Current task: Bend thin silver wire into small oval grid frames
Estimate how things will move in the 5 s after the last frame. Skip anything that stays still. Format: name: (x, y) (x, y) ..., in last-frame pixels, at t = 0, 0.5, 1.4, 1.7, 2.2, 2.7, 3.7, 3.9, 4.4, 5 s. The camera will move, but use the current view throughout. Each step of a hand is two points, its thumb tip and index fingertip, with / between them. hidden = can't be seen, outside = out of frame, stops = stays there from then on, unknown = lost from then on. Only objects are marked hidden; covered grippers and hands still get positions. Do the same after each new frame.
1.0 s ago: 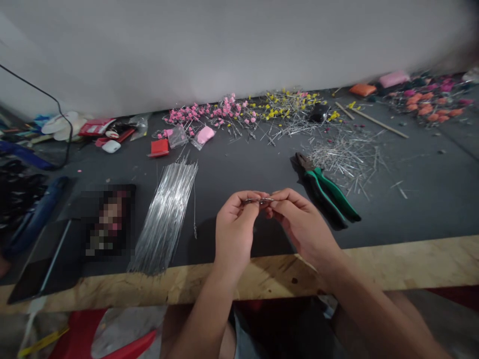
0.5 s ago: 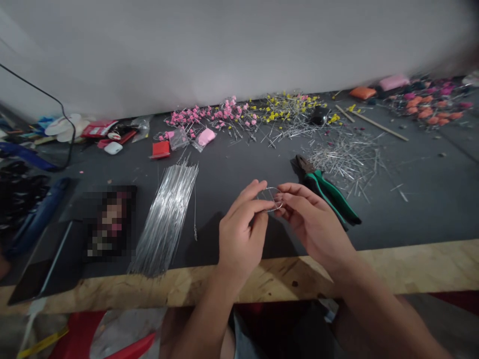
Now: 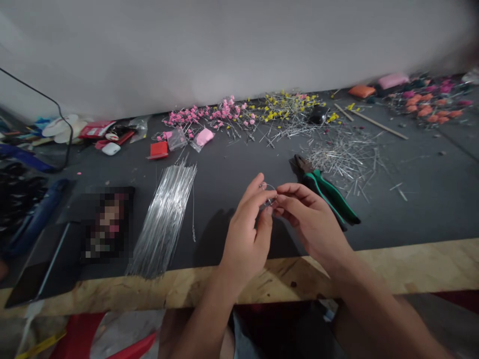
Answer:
small oval silver wire grid frame: (269, 196) (272, 195) (267, 201) (266, 201) (267, 200) (266, 196) (259, 199) (262, 201) (259, 205) (257, 206)
left hand: (267, 212)/(279, 192) (261, 207)/(263, 181) (263, 219)/(270, 190) (266, 216)/(273, 195) (267, 214)/(272, 197) (273, 199)/(272, 191) (263, 201)/(267, 196) (269, 206)/(269, 199) (264, 211)/(265, 207) (258, 211)/(264, 211)
right hand: (278, 196)/(280, 192) (283, 192)/(286, 189) (268, 204)/(262, 203) (268, 204)/(260, 201) (267, 201)/(260, 199) (272, 194)/(267, 194) (265, 197)/(261, 194) (268, 201)/(263, 194) (268, 207)/(257, 201) (264, 207)/(256, 203)

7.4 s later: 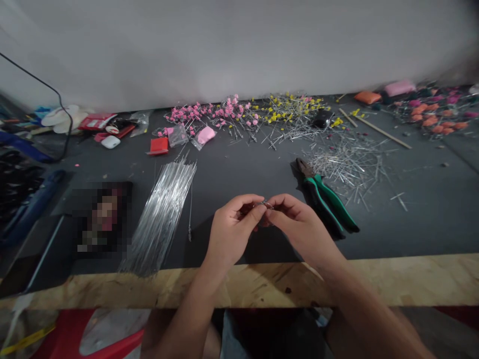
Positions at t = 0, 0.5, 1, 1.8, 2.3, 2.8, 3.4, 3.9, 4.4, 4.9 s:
right hand: (265, 209)/(265, 210) (266, 207)/(265, 209) (268, 204)/(265, 206) (271, 199)/(267, 201) (272, 197)/(269, 200) (272, 196)/(270, 195) (283, 191)/(268, 200) (279, 202)/(271, 197) (273, 206)/(262, 204) (269, 208)/(256, 203)

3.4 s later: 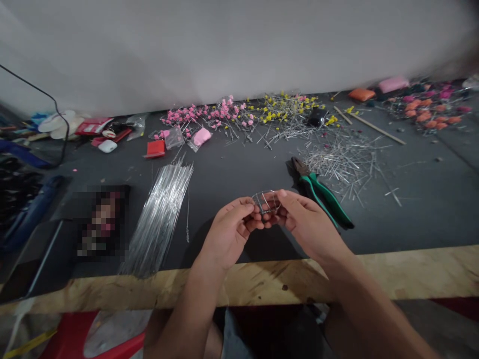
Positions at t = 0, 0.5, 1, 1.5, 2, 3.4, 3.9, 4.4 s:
small oval silver wire grid frame: (265, 203) (264, 204) (265, 204) (263, 207) (264, 206) (217, 212) stops
left hand: (256, 207)/(257, 208) (257, 207)/(255, 207) (264, 204)/(265, 199) (261, 204)/(269, 201) (258, 204)/(267, 202) (218, 210)/(221, 209) (218, 204)/(219, 201) (216, 207)/(216, 205)
right hand: (277, 191)/(262, 200) (273, 201)/(266, 197) (268, 206)/(257, 204) (264, 208)/(251, 203) (265, 208)/(253, 204) (259, 210)/(262, 226) (257, 213)/(265, 230) (255, 212)/(263, 228)

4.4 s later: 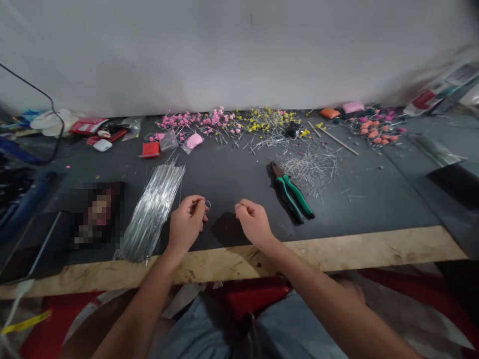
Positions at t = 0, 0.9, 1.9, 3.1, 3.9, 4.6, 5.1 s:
small oval silver wire grid frame: (207, 205) (219, 191) (228, 176) (230, 171) (228, 175) (226, 178) (226, 178)
left hand: (205, 202)/(205, 201) (221, 192)/(221, 185) (223, 172)/(223, 172) (229, 172)/(231, 171) (226, 178)/(230, 173) (224, 180)/(225, 179) (224, 182)/(224, 182)
right hand: (237, 206)/(243, 218) (241, 193)/(237, 197) (234, 178)/(233, 177) (233, 173)/(232, 174) (230, 178)/(227, 177) (230, 180)/(226, 178) (229, 181)/(223, 179)

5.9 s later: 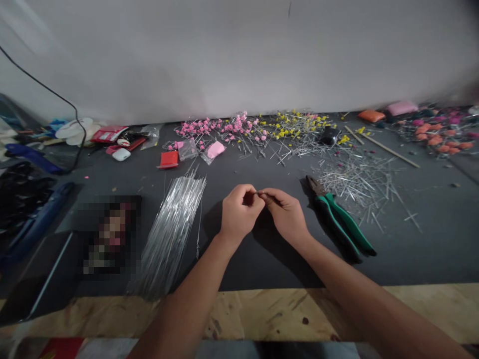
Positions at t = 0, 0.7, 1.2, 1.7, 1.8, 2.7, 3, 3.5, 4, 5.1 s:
left hand: (255, 198)/(256, 198) (254, 195)/(257, 195) (253, 195)/(257, 195) (256, 192)/(259, 190) (259, 190)/(260, 189) (248, 184)/(246, 184) (254, 190)/(249, 189) (261, 196)/(257, 194) (258, 193)/(254, 191) (255, 192)/(251, 191)
right hand: (262, 197)/(255, 194) (262, 196)/(255, 192) (261, 196)/(254, 193) (263, 194)/(256, 191) (264, 193)/(257, 190) (262, 196)/(259, 197) (268, 193)/(266, 193) (274, 193)/(273, 194) (274, 192)/(272, 193) (271, 195)/(269, 200)

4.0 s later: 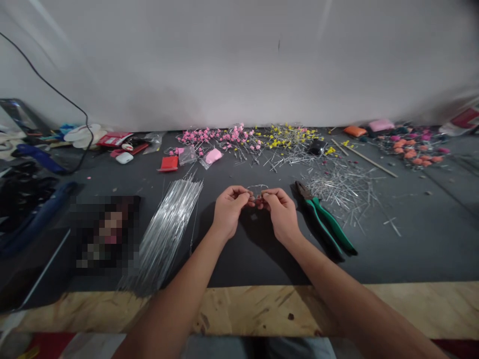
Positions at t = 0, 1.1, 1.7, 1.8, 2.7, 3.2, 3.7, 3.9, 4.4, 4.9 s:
left hand: (250, 195)/(246, 193) (247, 194)/(244, 193) (252, 198)/(249, 195) (252, 194)/(252, 192) (256, 197)/(258, 189) (253, 195)/(255, 195) (251, 198)/(253, 199) (251, 198)/(253, 199) (250, 199)/(251, 199) (249, 195)/(248, 196)
right hand: (265, 194)/(263, 195) (262, 197)/(260, 202) (266, 191)/(263, 193) (265, 192)/(262, 193) (261, 194)/(257, 192) (256, 197)/(254, 196) (256, 198)/(250, 198) (256, 198)/(250, 199) (255, 198)/(250, 198) (256, 199)/(253, 192)

